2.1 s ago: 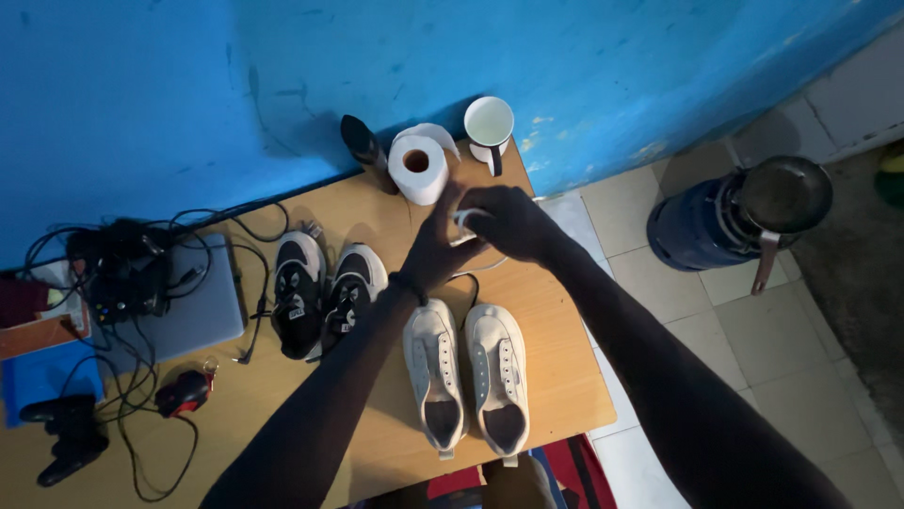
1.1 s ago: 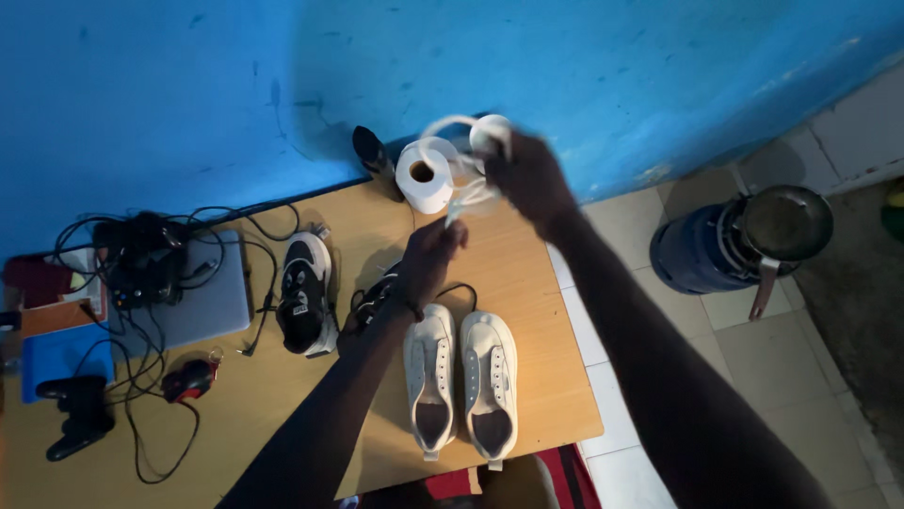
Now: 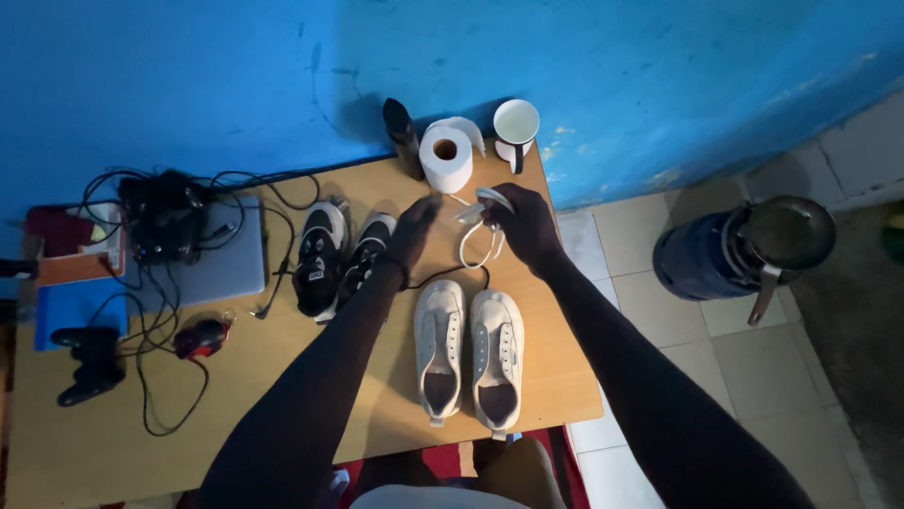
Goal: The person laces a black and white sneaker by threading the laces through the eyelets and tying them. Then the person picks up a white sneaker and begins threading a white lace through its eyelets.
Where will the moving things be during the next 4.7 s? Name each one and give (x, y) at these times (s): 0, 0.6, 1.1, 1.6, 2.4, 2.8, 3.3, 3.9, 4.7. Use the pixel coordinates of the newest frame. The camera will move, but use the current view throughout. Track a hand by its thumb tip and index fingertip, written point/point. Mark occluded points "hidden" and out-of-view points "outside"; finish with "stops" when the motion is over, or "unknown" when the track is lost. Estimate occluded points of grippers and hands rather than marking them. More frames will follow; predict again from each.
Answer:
white shoelace: (484, 206) (482, 184) (485, 145) (460, 115) (444, 280) (446, 296) (434, 175) (548, 239) (475, 171)
left hand: (437, 212)/(436, 200) (466, 194)/(470, 188) (467, 202)/(454, 152) (412, 128)/(426, 129) (414, 178)/(426, 188) (395, 200)/(411, 198) (405, 185)/(419, 180) (478, 196)/(484, 181) (447, 172)/(463, 176)
right hand: (490, 206)/(484, 204) (501, 186)/(499, 192) (501, 133)/(496, 152) (477, 132)/(483, 139) (402, 202)/(412, 205) (394, 187)/(402, 196) (465, 184)/(464, 195) (529, 191)/(511, 192) (512, 164)/(505, 176)

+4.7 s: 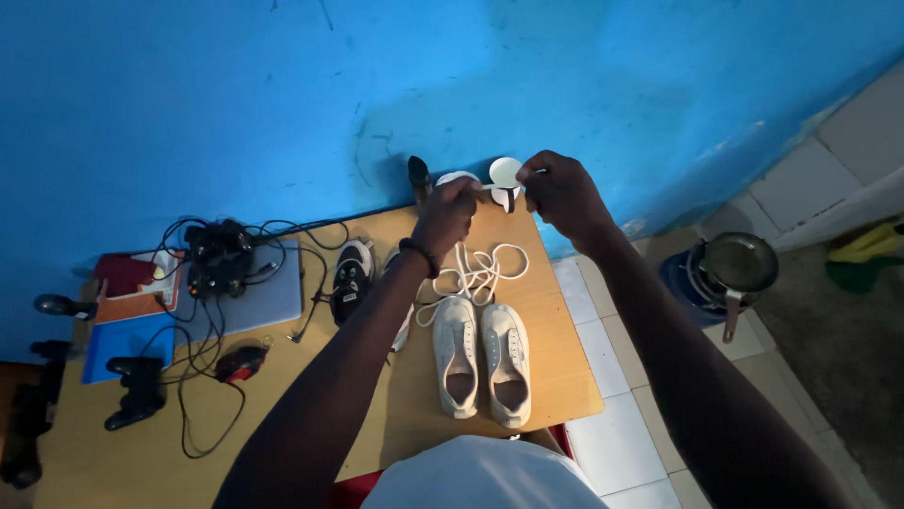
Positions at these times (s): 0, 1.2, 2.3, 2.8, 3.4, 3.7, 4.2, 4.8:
white sneaker: (506, 363) (511, 338) (529, 137) (517, 132) (498, 122) (477, 105) (468, 120) (500, 152)
white shoelace: (497, 185) (441, 286) (472, 279) (508, 231) (472, 270) (462, 273) (460, 278) (549, 234)
left hand: (476, 190)/(486, 195) (492, 318)/(494, 316) (490, 159)/(499, 161) (499, 188)/(514, 194) (486, 136)/(506, 125) (467, 129)/(492, 126) (461, 140)/(478, 129) (467, 181)/(481, 161)
right hand: (524, 174)/(520, 184) (527, 343)/(529, 342) (554, 161)/(589, 96) (538, 164)/(569, 105) (518, 158)/(545, 113) (494, 179)/(518, 177) (508, 187)/(513, 174) (521, 111)/(546, 110)

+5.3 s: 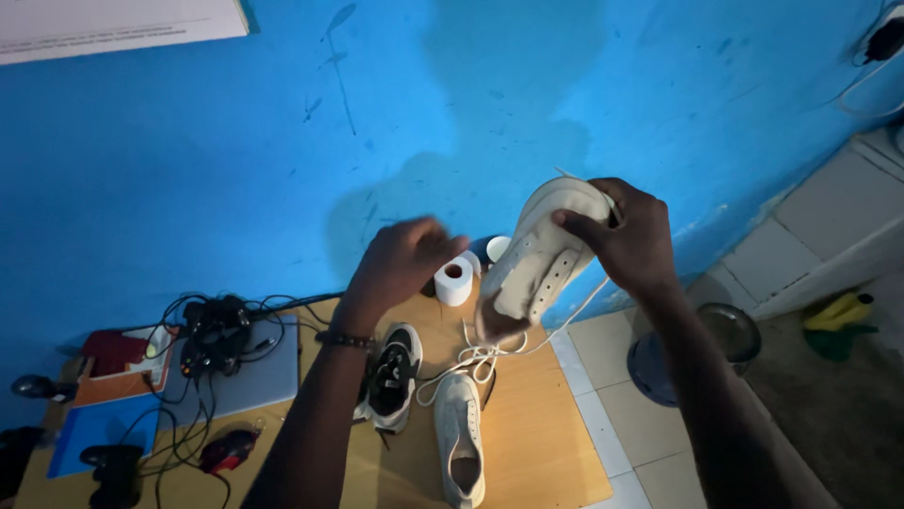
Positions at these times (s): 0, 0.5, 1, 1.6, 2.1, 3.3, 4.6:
white sneaker: (540, 260) (510, 284) (473, 287) (469, 287) (469, 283) (483, 265) (454, 232)
white shoelace: (582, 304) (573, 266) (562, 280) (549, 284) (546, 284) (502, 209) (470, 241)
left hand: (464, 256)/(451, 255) (503, 244)/(525, 260) (503, 239)/(506, 255) (500, 236)/(503, 261) (496, 231)/(498, 257) (480, 219)/(496, 231) (435, 197)/(464, 201)
right hand: (557, 214)/(576, 191) (559, 185)/(552, 187) (538, 223)/(531, 219) (531, 226)/(519, 221) (522, 231)/(513, 219) (499, 227)/(530, 169) (467, 226)/(468, 211)

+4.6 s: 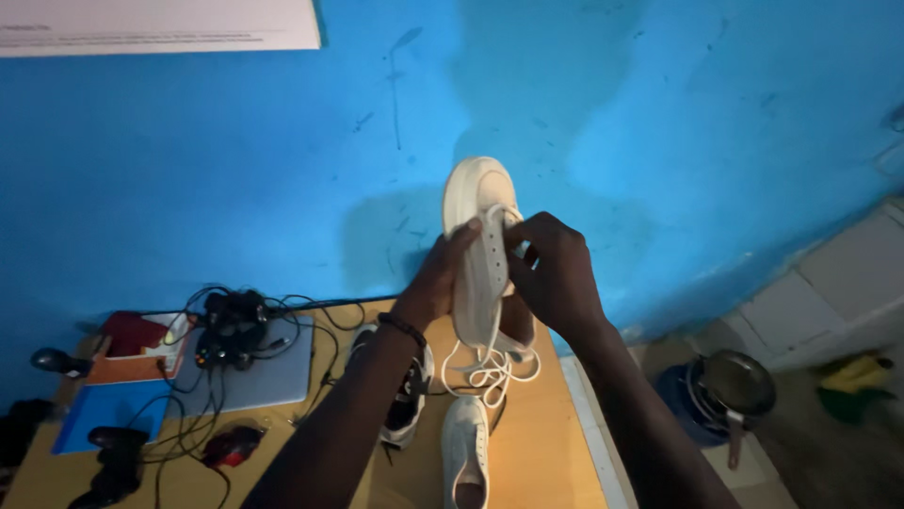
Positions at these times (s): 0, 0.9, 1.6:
white sneaker: (484, 256) (471, 237) (437, 264)
white shoelace: (504, 269) (469, 266) (516, 240)
left hand: (471, 220)/(496, 226) (431, 187)/(494, 198) (395, 215)/(454, 225)
right hand: (502, 253)/(505, 239) (521, 253)/(528, 220) (632, 201)/(613, 167)

